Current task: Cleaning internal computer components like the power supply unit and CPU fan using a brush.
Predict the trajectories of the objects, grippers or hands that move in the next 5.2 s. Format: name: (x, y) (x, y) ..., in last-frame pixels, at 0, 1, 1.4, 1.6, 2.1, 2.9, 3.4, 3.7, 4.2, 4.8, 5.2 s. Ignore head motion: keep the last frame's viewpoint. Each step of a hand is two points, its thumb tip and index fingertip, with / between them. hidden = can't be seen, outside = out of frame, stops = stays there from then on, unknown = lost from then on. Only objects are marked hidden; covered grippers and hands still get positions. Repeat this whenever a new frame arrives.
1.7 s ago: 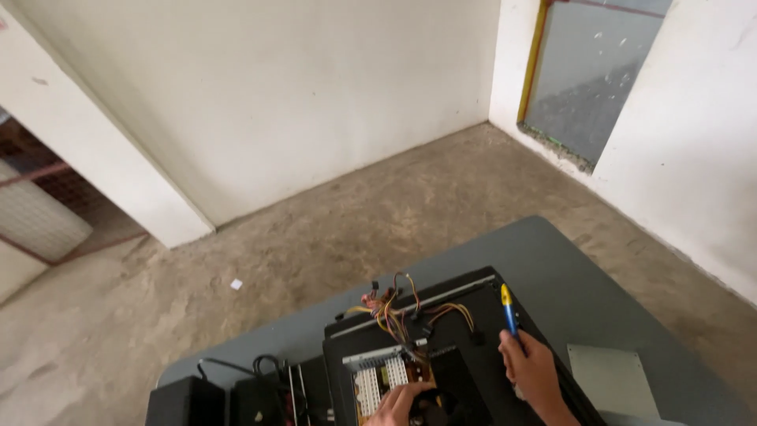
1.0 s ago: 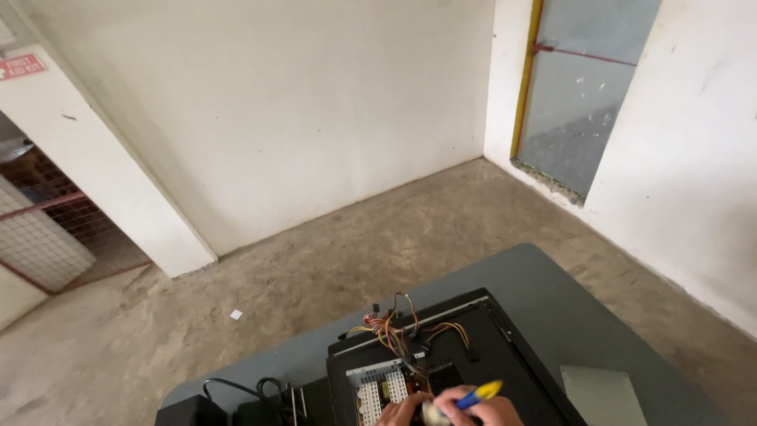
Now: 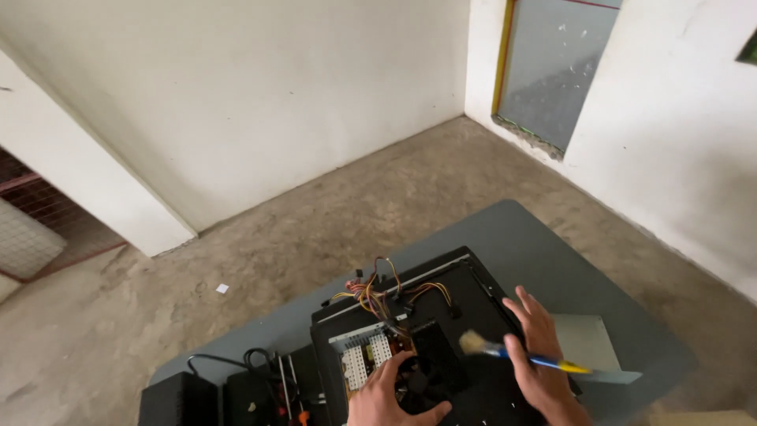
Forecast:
paintbrush with blue and yellow handle: (524, 357) (538, 332) (468, 395) (444, 382) (455, 383) (491, 314) (491, 311) (490, 312) (498, 305) (455, 347) (445, 388)
left hand: (449, 397)/(414, 351) (445, 397)/(405, 347) (445, 412)/(413, 357) (447, 413)/(409, 357) (449, 403)/(403, 351) (450, 398)/(412, 353) (450, 397)/(410, 352) (450, 394)/(410, 352) (453, 401)/(415, 352) (453, 410)/(414, 353) (447, 412)/(407, 353)
right hand: (505, 339)/(497, 311) (511, 308)/(494, 305) (440, 382)/(463, 398) (420, 371)/(432, 383) (424, 360)/(416, 358) (478, 305)/(479, 317) (473, 306)/(475, 318) (476, 306)/(478, 318) (488, 298)/(479, 316) (436, 348)/(438, 361) (427, 389)/(417, 400)

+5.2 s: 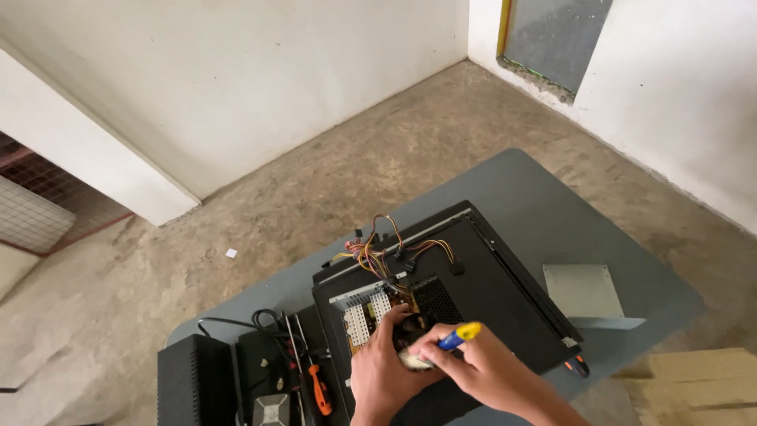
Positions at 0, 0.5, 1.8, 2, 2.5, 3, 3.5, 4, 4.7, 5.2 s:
paintbrush with blue and yellow handle: (442, 344) (450, 321) (485, 395) (536, 354) (512, 339) (520, 351) (508, 334) (580, 315) (517, 321) (523, 315)
black cooling fan: (414, 337) (413, 340) (422, 340) (422, 342) (422, 343) (424, 349) (425, 347) (420, 344) (392, 329) (387, 327)
left hand: (447, 365)/(406, 311) (447, 365)/(400, 304) (434, 364)/(415, 314) (438, 366)/(417, 316) (434, 372)/(417, 315) (432, 377)/(421, 316) (434, 377)/(421, 316) (436, 366)/(410, 313) (416, 336)/(383, 312) (413, 333)/(382, 304)
right hand: (424, 346)/(415, 356) (436, 318)/(434, 334) (463, 392)/(454, 382) (502, 354)/(493, 342) (505, 333)/(485, 328) (509, 335)/(491, 341) (494, 336)/(476, 332) (575, 299)/(548, 312) (504, 301)/(505, 339) (525, 295)/(507, 327)

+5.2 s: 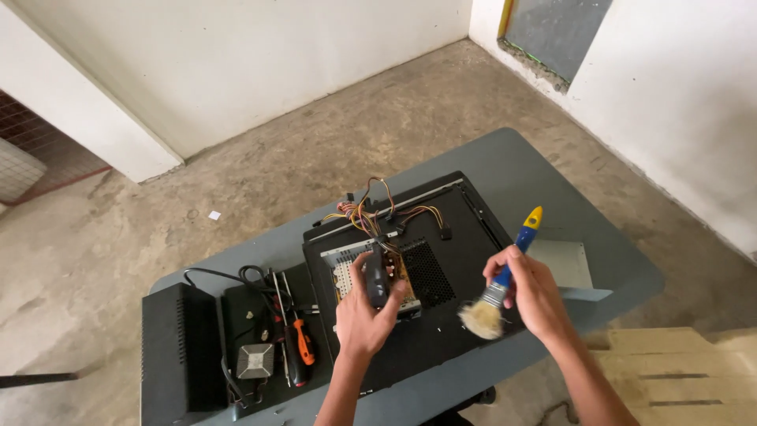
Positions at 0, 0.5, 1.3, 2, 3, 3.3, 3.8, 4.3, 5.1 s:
paintbrush with blue and yellow handle: (504, 272) (475, 252) (462, 267) (454, 278) (468, 250) (482, 267) (494, 282) (481, 307) (487, 310)
black cooling fan: (376, 277) (387, 282) (406, 297) (405, 299) (410, 300) (412, 306) (410, 299) stops
left hand: (401, 282)/(373, 256) (413, 295)/(375, 259) (428, 326)/(400, 262) (432, 324)/(404, 273) (436, 324)/(403, 272) (434, 331)/(401, 270) (435, 323)/(402, 276) (435, 324)/(402, 278) (416, 325)/(408, 282)
right hand: (508, 253)/(489, 283) (464, 248)/(452, 240) (454, 268)/(442, 270) (439, 273)/(429, 290) (458, 245)/(441, 247) (477, 254)/(461, 272) (479, 276)/(465, 278) (472, 300)/(455, 303) (468, 314)/(457, 305)

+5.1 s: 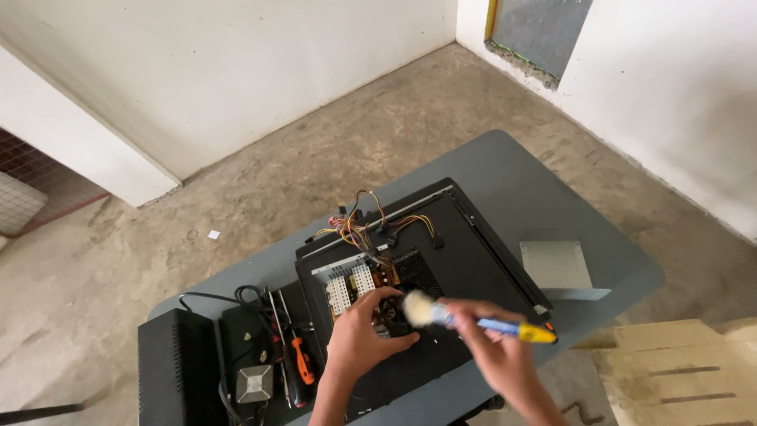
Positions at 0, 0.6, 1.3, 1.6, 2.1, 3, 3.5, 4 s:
paintbrush with blue and yellow handle: (478, 322) (502, 321) (507, 291) (489, 281) (432, 347) (433, 308) (448, 295) (439, 296)
left hand: (410, 340)/(400, 296) (416, 341)/(394, 303) (414, 344)/(378, 265) (414, 345)/(382, 267) stops
right hand: (459, 326)/(448, 318) (483, 330)/(470, 320) (486, 290)/(472, 291) (469, 285)/(456, 283) (420, 345)/(413, 339) (429, 302)/(415, 302) (435, 290)/(426, 290) (424, 299)/(414, 293)

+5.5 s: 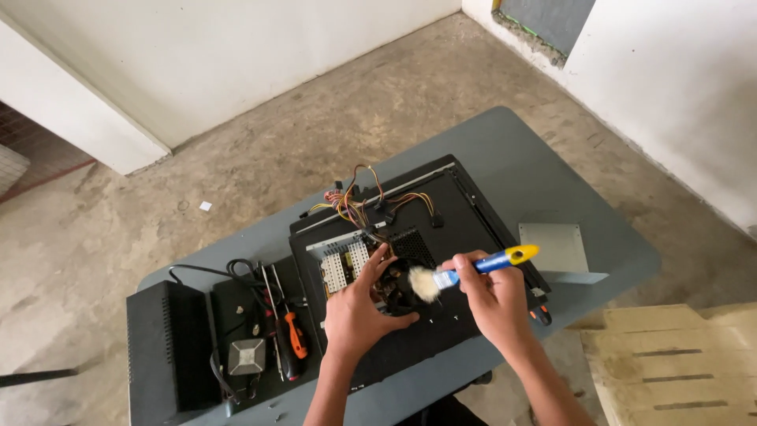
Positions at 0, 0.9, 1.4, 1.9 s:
paintbrush with blue and yellow handle: (473, 269) (432, 273) (437, 280) (453, 255)
right hand: (455, 265)/(441, 272) (422, 276)/(410, 275) (426, 267)/(417, 283) (433, 255)/(423, 256)

